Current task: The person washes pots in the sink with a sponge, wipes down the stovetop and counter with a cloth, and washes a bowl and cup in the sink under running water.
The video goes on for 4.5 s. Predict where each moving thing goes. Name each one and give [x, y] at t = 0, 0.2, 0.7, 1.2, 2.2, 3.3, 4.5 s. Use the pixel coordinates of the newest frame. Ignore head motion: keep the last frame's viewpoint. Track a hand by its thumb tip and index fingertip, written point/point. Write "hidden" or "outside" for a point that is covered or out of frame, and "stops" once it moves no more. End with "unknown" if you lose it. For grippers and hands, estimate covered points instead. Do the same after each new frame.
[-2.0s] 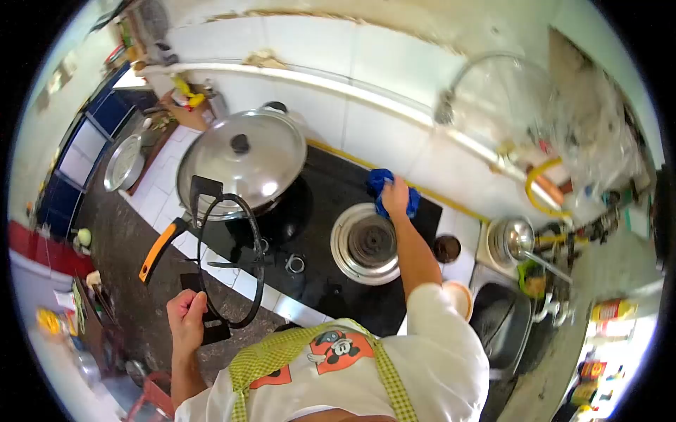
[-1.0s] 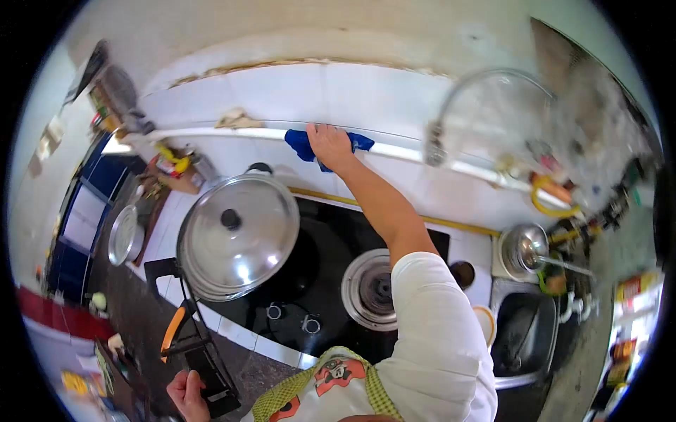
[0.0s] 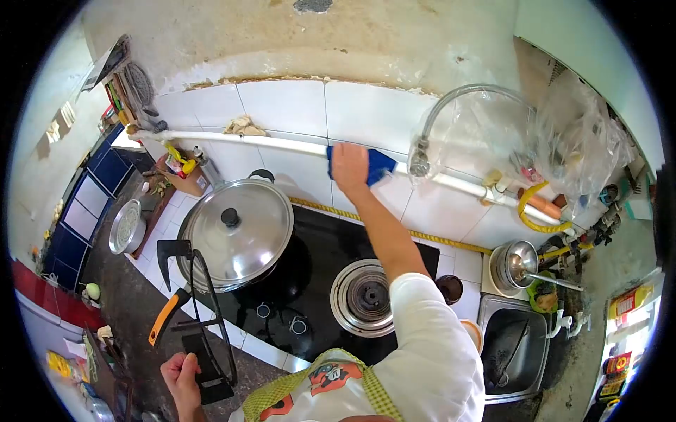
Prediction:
blue cleaning cloth: [364, 165] [336, 158] [452, 219] [300, 160] [390, 222] [383, 197] [408, 245]
black burner grate: [203, 320] [202, 319] [202, 315] [175, 316] [164, 326] [155, 334] [160, 336]
left hand: [191, 354]/[194, 372] [193, 355]/[197, 373] [192, 345]/[194, 363] [173, 356]/[177, 374] [165, 363]/[174, 382] [160, 374]/[167, 385] [159, 371]/[167, 386]
right hand: [336, 155]/[339, 153] [306, 153]/[306, 147] [461, 213]/[466, 212] [299, 161]/[298, 154] [389, 221]/[397, 225] [373, 210]/[376, 198] [391, 246]/[398, 235]

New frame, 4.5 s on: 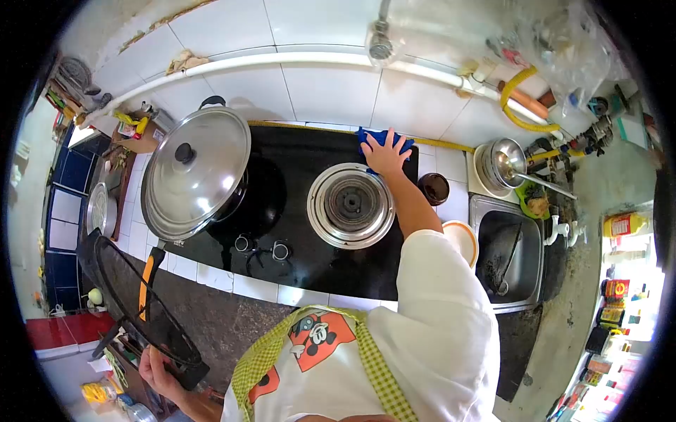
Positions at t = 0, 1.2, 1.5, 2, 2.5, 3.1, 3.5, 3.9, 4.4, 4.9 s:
blue cleaning cloth: [382, 145] [385, 260] [387, 227] [335, 268] [338, 267] [257, 219] [269, 189] [317, 146] [307, 174] [313, 166]
black burner grate: [139, 308] [168, 270] [172, 275] [172, 308] [178, 333] [163, 337] [148, 334] [149, 320] [154, 309] [152, 303]
left hand: [149, 347]/[162, 360] [167, 318]/[176, 338] [168, 324]/[176, 342] [178, 348]/[190, 362] [188, 368]/[199, 379] [173, 369]/[184, 381] [163, 364]/[174, 374] [162, 355]/[173, 367] [167, 348]/[178, 360] [164, 341]/[176, 355]
right hand: [364, 147]/[370, 136] [377, 279]/[380, 261] [391, 234]/[392, 217] [336, 293]/[326, 273] [347, 277]/[333, 264] [258, 235]/[244, 229] [264, 191]/[258, 178] [311, 150]/[317, 129] [298, 192]/[294, 171] [319, 180]/[309, 162]

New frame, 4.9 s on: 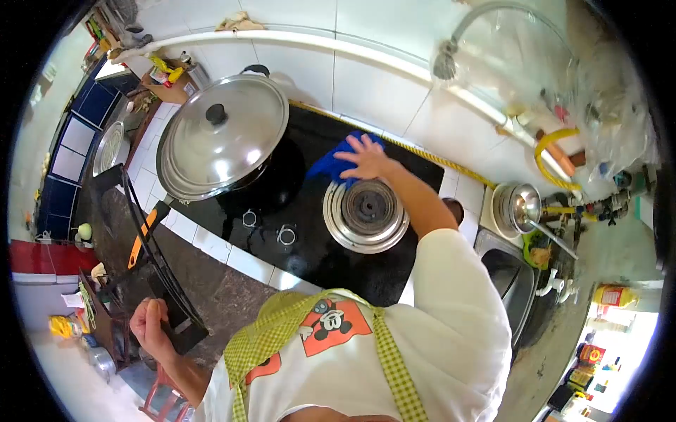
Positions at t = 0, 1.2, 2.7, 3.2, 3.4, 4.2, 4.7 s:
blue cleaning cloth: [340, 160] [337, 291] [403, 178] [348, 166] [361, 162] [314, 178] [314, 199]
black burner grate: [148, 261] [196, 209] [186, 227] [177, 238] [175, 230] [158, 226] [152, 222]
left hand: [152, 302]/[160, 320] [170, 249]/[169, 268] [169, 274]/[175, 288] [162, 282]/[167, 298] [160, 273]/[166, 289] [139, 269]/[144, 284] [127, 258]/[130, 276]
right hand: [344, 176]/[338, 156] [339, 305]/[331, 297] [399, 189]/[416, 173] [352, 175]/[346, 154] [377, 163]/[375, 151] [321, 192]/[324, 190] [314, 203]/[317, 202]

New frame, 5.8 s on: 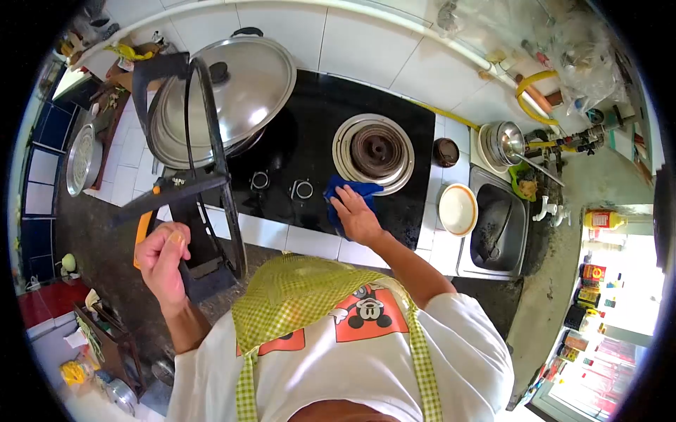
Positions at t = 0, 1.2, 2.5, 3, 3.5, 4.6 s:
blue cleaning cloth: [346, 197] [403, 180] [428, 246] [431, 233] [360, 232] [328, 218]
black burner grate: [201, 177] [360, 138] [378, 154] stops
left hand: [176, 238]/[179, 259] [336, 174]/[323, 197] [382, 169]/[373, 169] [381, 170]/[375, 170] [324, 250]/[320, 250] [225, 268]/[226, 270]
right hand: [339, 212]/[332, 197] [401, 188]/[422, 170] [440, 250]/[442, 235] [443, 236]/[443, 220] [364, 249]/[352, 236] [308, 233]/[299, 218]

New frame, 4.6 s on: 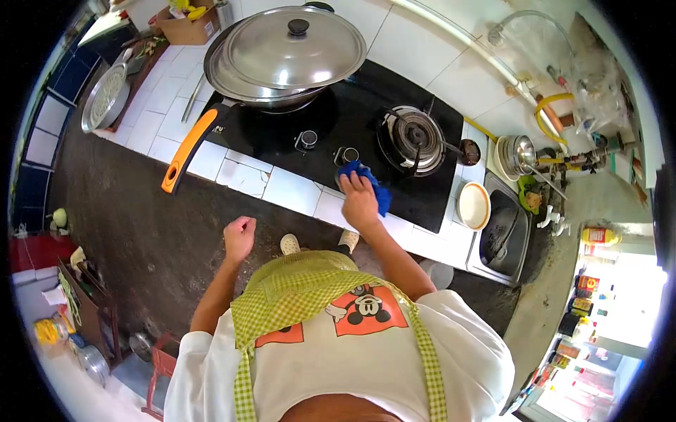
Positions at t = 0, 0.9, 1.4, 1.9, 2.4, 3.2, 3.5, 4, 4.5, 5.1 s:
blue cleaning cloth: [365, 186] [456, 289] [453, 241] [454, 243] [454, 243] [454, 243] [455, 244] [440, 205] [442, 144] [452, 130]
small brown cup with spoon: [469, 152] [469, 152] [469, 152] [469, 152] [468, 152] [486, 175] stops
left hand: [253, 220]/[251, 223] [312, 217]/[307, 222] [443, 254]/[433, 255] [488, 242]/[482, 243] [468, 155]/[451, 151] [479, 202]/[472, 207] [461, 249]/[462, 239] [445, 197]/[437, 188] [451, 132]/[436, 122] [451, 130]/[446, 120]
right hand: [349, 194]/[344, 177] [467, 290]/[468, 284] [475, 252]/[474, 247] [505, 279]/[504, 279] [512, 262]/[510, 263] [516, 248]/[512, 247] [520, 230]/[521, 223] [492, 219]/[496, 205] [485, 222]/[490, 210] [485, 226]/[487, 214]

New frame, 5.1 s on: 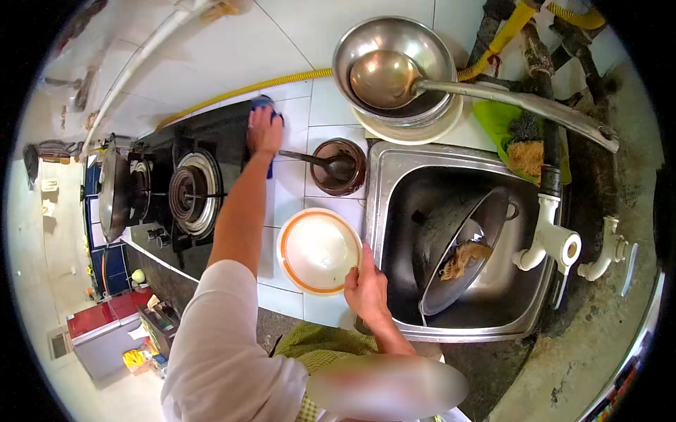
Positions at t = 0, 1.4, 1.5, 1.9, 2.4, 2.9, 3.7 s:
blue cleaning cloth: [264, 124] [284, 288] stops
dark metal pot with handles: [459, 251] [459, 251] [458, 248] [474, 275] [453, 260] [469, 273] [466, 263]
brown scrubbing sponge: [465, 260] [461, 260] [458, 258] [502, 275] [529, 257] [465, 243] hidden
grey faucet lever: [561, 287] [561, 287] [561, 287] [561, 287] [567, 253] [543, 227] [543, 227]
left hand: [277, 118]/[269, 107] [306, 295]/[294, 285] [294, 295]/[278, 285] [444, 292]/[415, 248] [406, 278]/[407, 264] [420, 288]/[416, 242] [423, 268]/[410, 237]
right hand: [353, 273]/[367, 245] [475, 264]/[485, 250] [463, 257]/[476, 244] [524, 292]/[527, 288] [563, 258]/[569, 242] [459, 249]/[467, 241] [409, 275]/[407, 266]

